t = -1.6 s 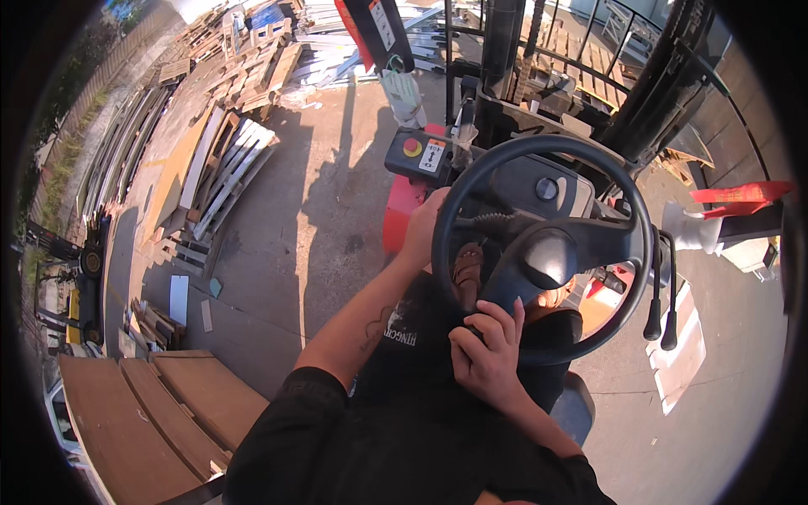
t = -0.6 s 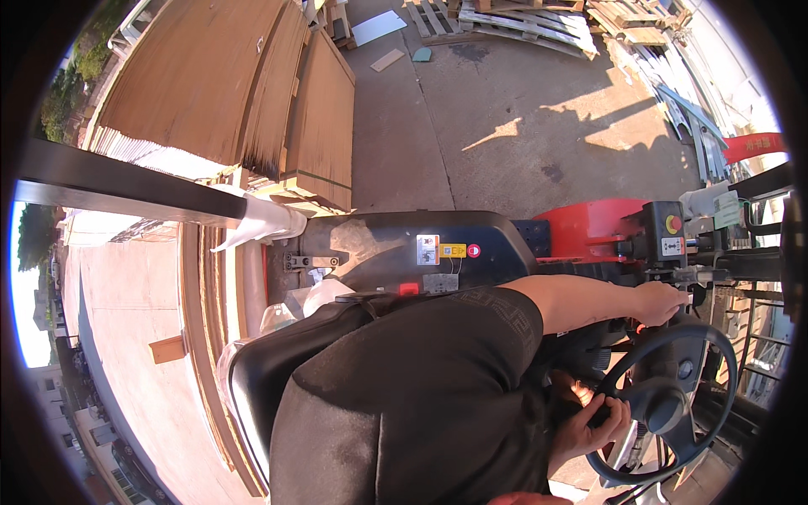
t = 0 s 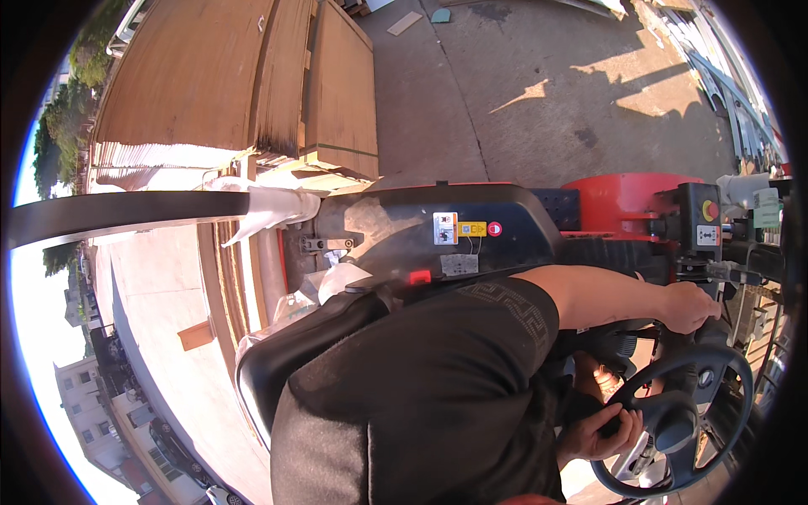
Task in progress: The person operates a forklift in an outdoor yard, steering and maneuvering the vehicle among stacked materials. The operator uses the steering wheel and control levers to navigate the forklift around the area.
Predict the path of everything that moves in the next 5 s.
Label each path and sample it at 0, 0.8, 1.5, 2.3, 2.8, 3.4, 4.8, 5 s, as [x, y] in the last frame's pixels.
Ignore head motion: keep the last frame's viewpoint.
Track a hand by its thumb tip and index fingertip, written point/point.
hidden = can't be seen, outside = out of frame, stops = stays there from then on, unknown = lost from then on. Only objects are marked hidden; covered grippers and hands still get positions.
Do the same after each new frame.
black steering wheel: [672, 422] [657, 492] outside outside outside outside hidden hidden
black lift control lever: outside outside outside outside outside outside [653, 501] [657, 500]
left hand: [700, 321]/[710, 319] [697, 364]/[712, 356] [711, 461]/[724, 453] unknown
right hand: [623, 407]/[627, 412] [565, 477]/[568, 487] outside unknown

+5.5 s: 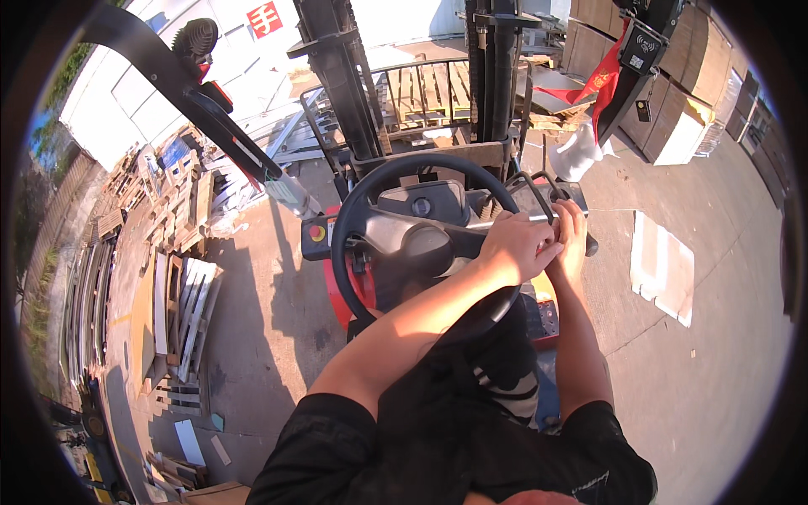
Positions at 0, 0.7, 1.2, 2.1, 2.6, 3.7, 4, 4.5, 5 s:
black steering wheel: [428, 249] [416, 187] [410, 117] [402, 88] stops
black lift control lever: [542, 202] [508, 144] [483, 81] [475, 83] [467, 73] [469, 78] [465, 68] stops
black tilt control lever: [561, 193] [561, 193] [561, 193] [561, 193] [561, 193] [561, 193] [514, 104] [514, 113] [495, 104]
left hand: [556, 249]/[545, 246] [452, 98]/[446, 107] [358, 97]/[358, 104] [353, 107]/[345, 99] [328, 124]/[342, 125] [368, 192]/[357, 181] [376, 192]/[355, 179] [372, 190]/[351, 178] [352, 184]/[337, 177]
right hand: [554, 224]/[555, 205] [528, 168]/[525, 157] [505, 110]/[502, 101] [497, 116]/[495, 110] [485, 110]/[484, 102] [502, 129]/[498, 120] [499, 113]/[497, 107] [520, 116]/[520, 113] [502, 114]/[501, 107]

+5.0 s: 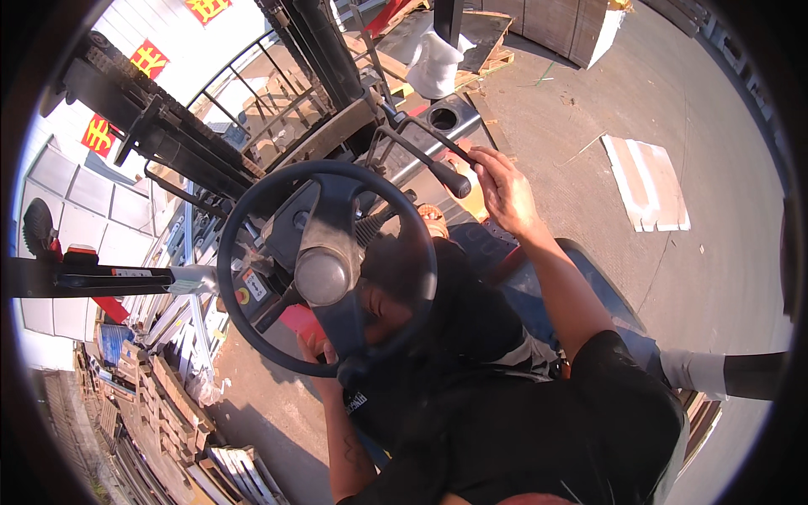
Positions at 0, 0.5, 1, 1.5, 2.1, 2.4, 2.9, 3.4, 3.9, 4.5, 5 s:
black steering wheel: [326, 271] [326, 271] [326, 271] [326, 271] [326, 271] [326, 271] [326, 271] [326, 271] [326, 271] [423, 274] [428, 225]
black lift control lever: [424, 159] [424, 159] [424, 159] [424, 159] [424, 159] hidden hidden hidden hidden [515, 142] [503, 142]
black tilt control lever: [454, 148] [461, 138] [509, 94] [512, 71] [506, 74] [517, 80] [533, 89] stops
left hand: [326, 343]/[297, 334] [271, 342]/[260, 332] [320, 268]/[316, 259] [334, 235]/[331, 231] [352, 248]/[340, 244] [389, 269]/[360, 274] [390, 299]/[362, 294] [393, 305]/[365, 295] [435, 315]/[362, 321] [487, 292]/[449, 274] [342, 175]/[302, 166]
right hand: [479, 168]/[471, 155] [484, 148]/[476, 137] [543, 103]/[531, 95] [531, 75]/[522, 65] [530, 70]/[517, 58] [485, 88]/[471, 73] [518, 136]/[508, 117] [519, 146]/[511, 128] [513, 122]/[500, 106] [530, 155]/[522, 138] [524, 144]/[513, 119]

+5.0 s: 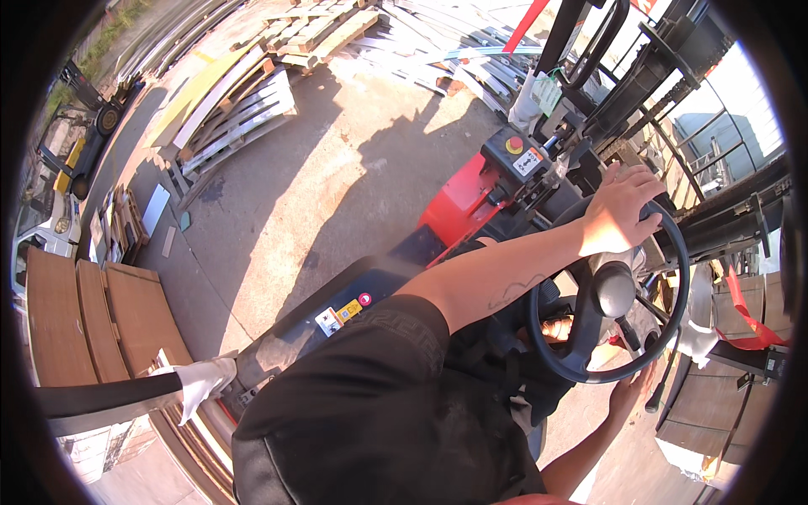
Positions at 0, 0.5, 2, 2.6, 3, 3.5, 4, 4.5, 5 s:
black steering wheel: [611, 289] [612, 289] [592, 336] [511, 411] [457, 461] [430, 495] [419, 503] outside outside
black lift control lever: [635, 347] hidden hidden [585, 374] stops
left hand: [653, 223]/[659, 192] [670, 358]/[686, 348] [473, 306]/[469, 263] [433, 358]/[431, 315] [407, 364]/[398, 325] [383, 391]/[373, 353] [361, 416]/[349, 384] [342, 440]/[327, 406] [315, 456]/[304, 430]
right hand: [635, 365]/[652, 355] [654, 356]/[671, 341] [680, 295]/[681, 293] [485, 447]/[487, 452] [427, 450]/[436, 447] [429, 488]/[437, 483] outside outside outside

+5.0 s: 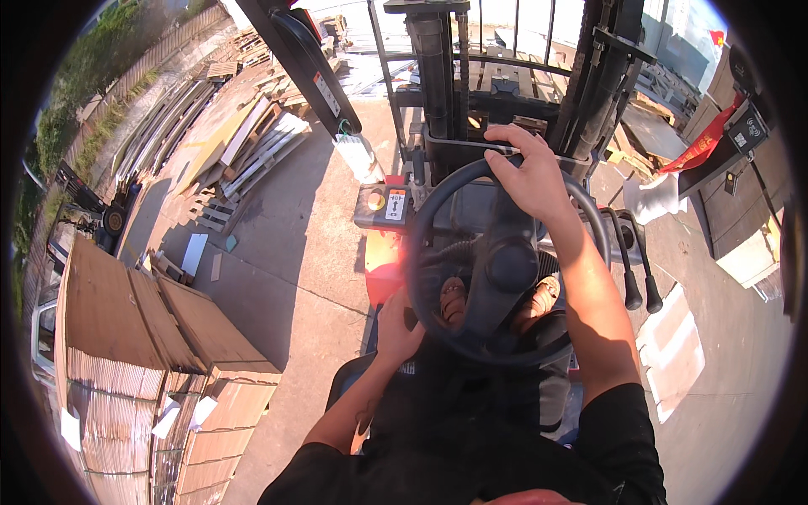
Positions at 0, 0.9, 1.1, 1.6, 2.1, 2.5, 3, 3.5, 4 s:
black steering wheel: [510, 265] [520, 368] [519, 390] [516, 433] [508, 481] outside outside outside hidden
left hand: [430, 318]/[410, 289] [431, 385]/[411, 364] [429, 400]/[414, 387] [429, 430]/[401, 407] [425, 475]/[411, 462] outside/[394, 493] outside outside outside
right hand: [489, 155]/[491, 136] [405, 350]/[384, 320] [404, 409]/[385, 389] [490, 491]/[477, 487] [585, 497]/[579, 498] outside outside outside unknown

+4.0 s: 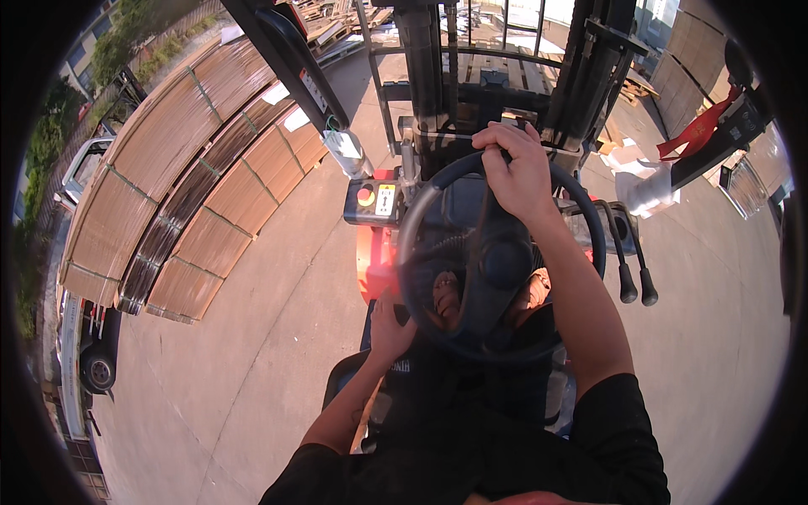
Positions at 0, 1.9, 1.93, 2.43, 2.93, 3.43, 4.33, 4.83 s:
black steering wheel: [504, 260] [538, 57] [531, 52] [446, 32] [394, 76] [415, 73] [308, 134] [266, 160]
left hand: [420, 312]/[391, 287] [474, 138]/[443, 131] [470, 135]/[439, 129] [388, 144]/[359, 136] [358, 149]/[340, 145] [359, 142]/[347, 146] [299, 208]/[306, 216] [271, 230]/[281, 234]
right hand: [490, 148]/[483, 146] [549, 15]/[543, 13] [536, 12]/[531, 10] [369, 27]/[362, 25] [356, 118]/[350, 117] [395, 117]/[389, 114] [291, 172]/[285, 171] [249, 199]/[244, 200]

